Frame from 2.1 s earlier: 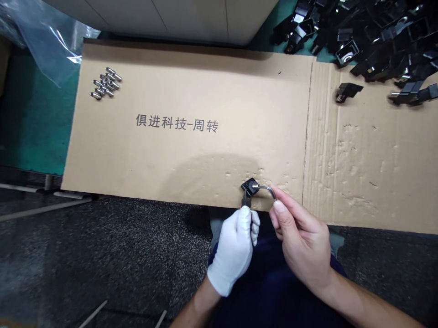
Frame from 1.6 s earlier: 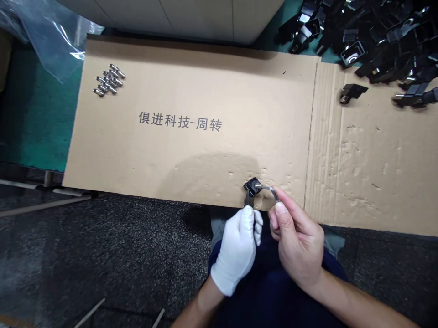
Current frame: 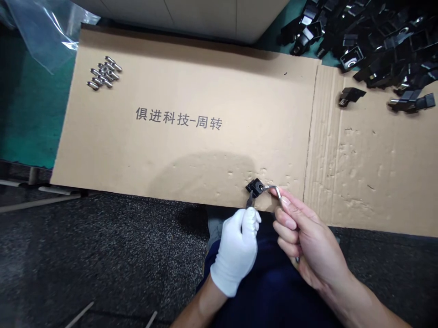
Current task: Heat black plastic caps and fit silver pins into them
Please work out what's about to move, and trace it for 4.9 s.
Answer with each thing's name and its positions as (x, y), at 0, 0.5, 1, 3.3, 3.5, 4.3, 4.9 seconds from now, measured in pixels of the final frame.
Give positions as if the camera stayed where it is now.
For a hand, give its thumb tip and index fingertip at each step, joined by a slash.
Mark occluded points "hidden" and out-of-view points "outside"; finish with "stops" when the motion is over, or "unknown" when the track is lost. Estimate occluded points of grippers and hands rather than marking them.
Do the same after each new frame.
red and black handled pliers: (250, 204) (249, 203) (249, 203) outside outside (346, 70) (375, 61)
black plastic cap with silver pin: (351, 96) (351, 96) (351, 96) (351, 96) (351, 96) (373, 84) (392, 78)
L-shaped hex key: (281, 200) (287, 193) (275, 184) hidden (364, 172) (381, 174) (383, 170)
silver pin: (266, 188) (271, 181) (259, 176) hidden (345, 153) (357, 151) (359, 150)
left hand: (250, 210)/(257, 228) (249, 207)/(260, 226) (248, 208)/(260, 227) outside outside (339, 66)/(322, 76) (373, 56)/(351, 59)
right hand: (282, 196)/(272, 191) (287, 190)/(276, 187) (276, 182)/(268, 183) unknown

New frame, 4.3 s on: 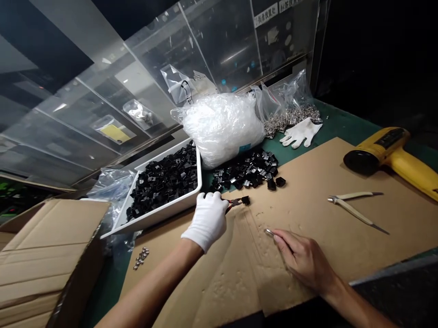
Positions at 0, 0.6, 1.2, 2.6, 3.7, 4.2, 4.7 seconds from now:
red and black handled pliers: (231, 204) (236, 197) (237, 193) (250, 275) (217, 271) (210, 255) (213, 255)
black plastic cap with silver pin: (246, 200) (247, 198) (248, 197) (274, 252) (223, 246) (212, 236) (218, 237)
L-shaped hex key: (285, 243) (285, 240) (284, 238) (282, 237) (286, 227) hidden hidden
silver pin: (268, 232) (268, 231) (268, 230) hidden (272, 212) stops
yellow heat gun: (385, 150) (385, 150) (385, 150) (385, 150) hidden hidden (313, 229)
left hand: (222, 211)/(224, 211) (228, 204)/(228, 203) (226, 199)/(227, 197) (247, 307)/(261, 304) (220, 271)/(225, 267) (211, 259)/(211, 260) (213, 259)/(211, 259)
right hand: (280, 239)/(269, 233) (279, 238)/(269, 232) (280, 237)/(269, 231) (272, 262)/(269, 244) unknown

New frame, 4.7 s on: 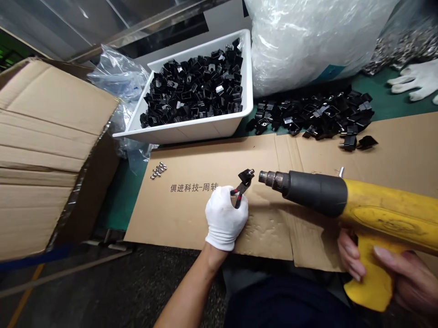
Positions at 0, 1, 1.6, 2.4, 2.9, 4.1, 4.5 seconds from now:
right hand: (371, 241)/(349, 251) (370, 240)/(347, 234) (369, 243)/(343, 233) (369, 241)/(342, 229) (370, 242)/(345, 227) (369, 241)/(342, 225) (369, 240)/(342, 225)

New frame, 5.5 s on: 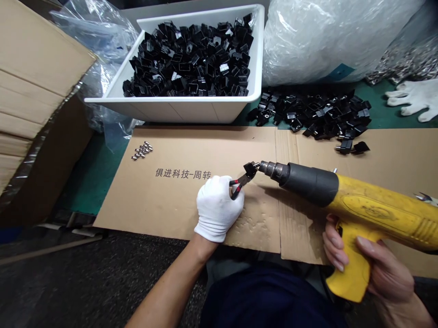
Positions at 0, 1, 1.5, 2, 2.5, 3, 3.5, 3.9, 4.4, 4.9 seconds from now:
black plastic cap with silver pin: (250, 169) (251, 168) (247, 168) (238, 168) (239, 169) (242, 169) stops
yellow heat gun: (357, 199) (357, 198) (357, 201) (353, 203) (348, 202) stops
left hand: (233, 187)/(231, 187) (233, 187)/(231, 188) (232, 186)/(230, 188) (229, 186)/(227, 188) (231, 186)/(229, 186) (233, 188)/(232, 191) (235, 190)/(234, 194) stops
right hand: (358, 238)/(333, 222) (359, 240)/(333, 223) (357, 237)/(333, 221) (353, 240)/(333, 238) (358, 241)/(336, 244) (356, 243)/(335, 244) (352, 246)/(331, 245) stops

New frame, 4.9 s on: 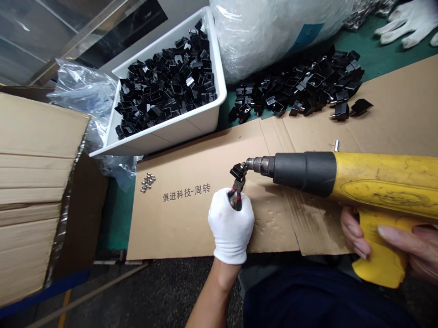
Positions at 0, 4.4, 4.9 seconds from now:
red and black handled pliers: (236, 191) (218, 234) (219, 232)
black plastic cap with silver pin: (238, 170) (236, 225) (237, 222)
left hand: (237, 196)/(237, 201) (219, 255)/(238, 262) (222, 253)/(239, 259)

